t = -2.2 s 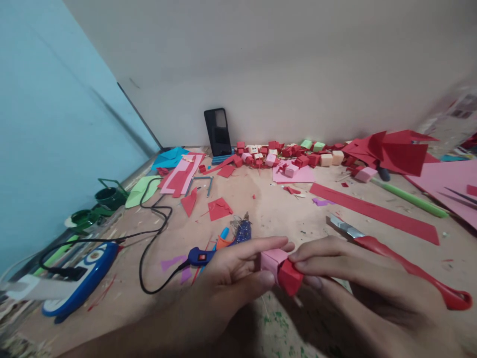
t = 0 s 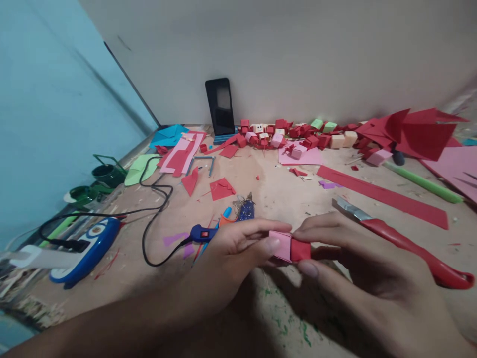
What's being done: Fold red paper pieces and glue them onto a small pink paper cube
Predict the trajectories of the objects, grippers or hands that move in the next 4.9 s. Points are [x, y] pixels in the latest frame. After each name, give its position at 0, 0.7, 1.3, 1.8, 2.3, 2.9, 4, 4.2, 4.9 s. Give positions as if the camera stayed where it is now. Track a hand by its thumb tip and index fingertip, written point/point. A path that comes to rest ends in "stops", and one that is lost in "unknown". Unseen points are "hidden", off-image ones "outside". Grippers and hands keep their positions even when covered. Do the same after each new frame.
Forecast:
small pink paper cube: [280, 246] [280, 245] [284, 250] [283, 251] [282, 252] [288, 250] [292, 261] [294, 260] [293, 252]
small folded red paper piece: [300, 251] [297, 250] [296, 256] [292, 256] hidden hidden hidden hidden hidden
left hand: [286, 238]/[295, 233] [282, 236]/[294, 236] [285, 240]/[299, 232] [285, 242]/[296, 233] [300, 277]/[276, 208] [298, 265]/[285, 207] [297, 284]/[292, 213] [299, 282]/[289, 212] [286, 275]/[295, 222]
right hand: [297, 257]/[293, 253] [299, 261]/[293, 256] [292, 250]/[297, 257] [289, 248]/[287, 256] [292, 252]/[280, 243] [287, 256]/[287, 263] [287, 267]/[288, 270] [289, 267]/[289, 268] [289, 262]/[285, 259]

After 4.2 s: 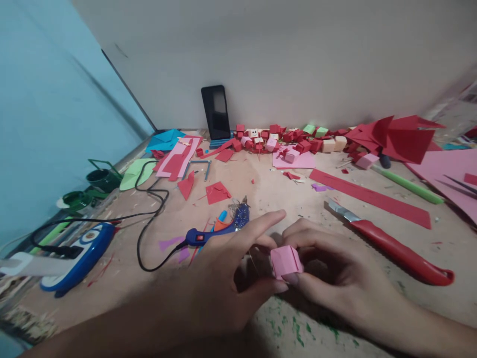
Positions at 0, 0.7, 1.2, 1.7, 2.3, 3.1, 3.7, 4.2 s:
small pink paper cube: [285, 262] [285, 254] [281, 246] [280, 248] [280, 254] [281, 252] [283, 250] [287, 249]
small folded red paper piece: hidden hidden [284, 255] [272, 254] [271, 259] [269, 251] [271, 258] [273, 248]
left hand: [291, 282]/[281, 215] [279, 277]/[286, 225] [270, 268]/[277, 266] [265, 259]/[275, 252] [264, 265]/[276, 252] [261, 262]/[270, 273] [264, 262]/[286, 259] [260, 258]/[280, 254]
right hand: [281, 268]/[281, 269] [281, 263]/[277, 261] [270, 266]/[269, 253] [285, 257]/[275, 235] [275, 268]/[267, 245] [278, 261]/[270, 246] [281, 256]/[271, 244] [286, 254]/[275, 246]

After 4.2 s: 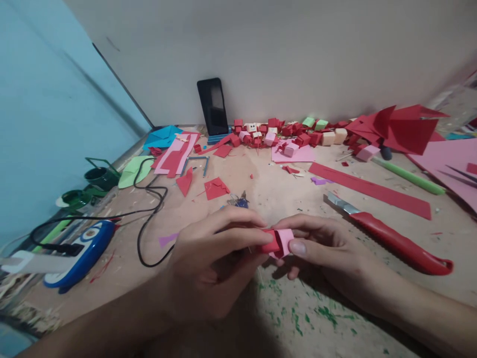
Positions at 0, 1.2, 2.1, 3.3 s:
small folded red paper piece: [270, 242] [272, 243] [262, 242] [277, 250]
left hand: [257, 252]/[277, 247] [257, 253]/[283, 255] [255, 256]/[272, 261] [271, 259]/[284, 261]
right hand: [283, 247]/[272, 240] [288, 245]/[272, 230] [283, 252]/[269, 238] [283, 264]/[265, 230]

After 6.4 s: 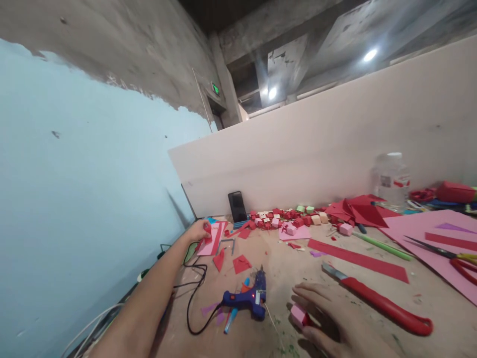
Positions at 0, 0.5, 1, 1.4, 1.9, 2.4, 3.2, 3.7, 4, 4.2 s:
small pink paper cube: [300, 316] hidden hidden hidden hidden hidden [306, 278] stops
short red paper strip: [206, 233] [255, 265] [279, 292] [282, 293] [278, 288] [279, 288] [281, 286] [280, 286] [282, 289] [287, 291]
left hand: [217, 227]/[215, 225] [262, 252]/[259, 250] [293, 317]/[288, 272] [291, 306]/[287, 298] [286, 295]/[289, 289] [286, 292]/[293, 302] [284, 286]/[289, 304] [283, 284]/[282, 311] [286, 289]/[288, 314] [287, 293]/[287, 318]
right hand: [308, 324]/[294, 295] [288, 274]/[284, 262] [291, 285]/[301, 302] [290, 285]/[293, 289] [289, 287]/[289, 283] [285, 290]/[286, 298] [290, 287]/[291, 298] [290, 284]/[292, 300] [289, 291]/[293, 310] [290, 299]/[292, 313]

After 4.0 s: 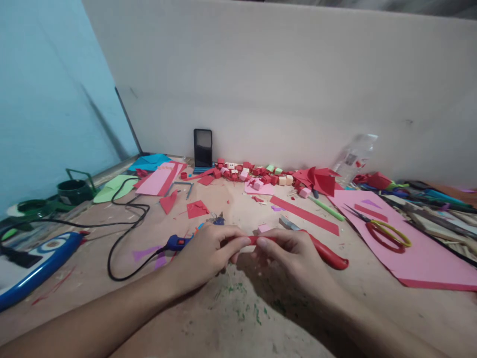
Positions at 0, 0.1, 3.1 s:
short red paper strip: [253, 240] [257, 243] [269, 257]
left hand: [250, 239]/[246, 262] [250, 242]/[243, 265] [254, 259]/[250, 272]
right hand: [254, 241]/[253, 259] [252, 248]/[251, 261] [290, 204]/[290, 199]

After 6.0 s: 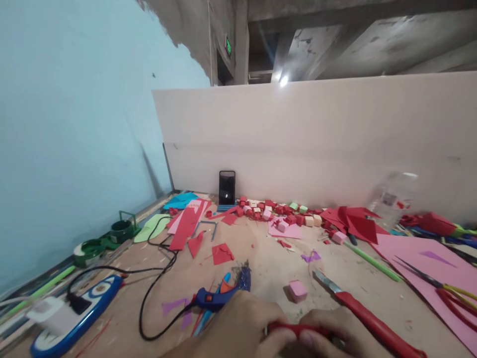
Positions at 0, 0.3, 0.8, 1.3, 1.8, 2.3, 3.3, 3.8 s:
short red paper strip: [296, 330] [298, 315] [299, 305] [297, 304] [298, 306] [297, 311] [287, 316] [292, 315]
blue hot glue gun: [233, 292] [233, 292] [236, 301] [165, 262] [213, 263] [202, 280] stops
left hand: [286, 337]/[289, 348] [264, 286]/[259, 300] [229, 308]/[230, 307] [149, 276]/[160, 264] [202, 266]/[207, 266] [196, 272]/[200, 273] [285, 326]/[290, 329] [284, 320]/[288, 324]

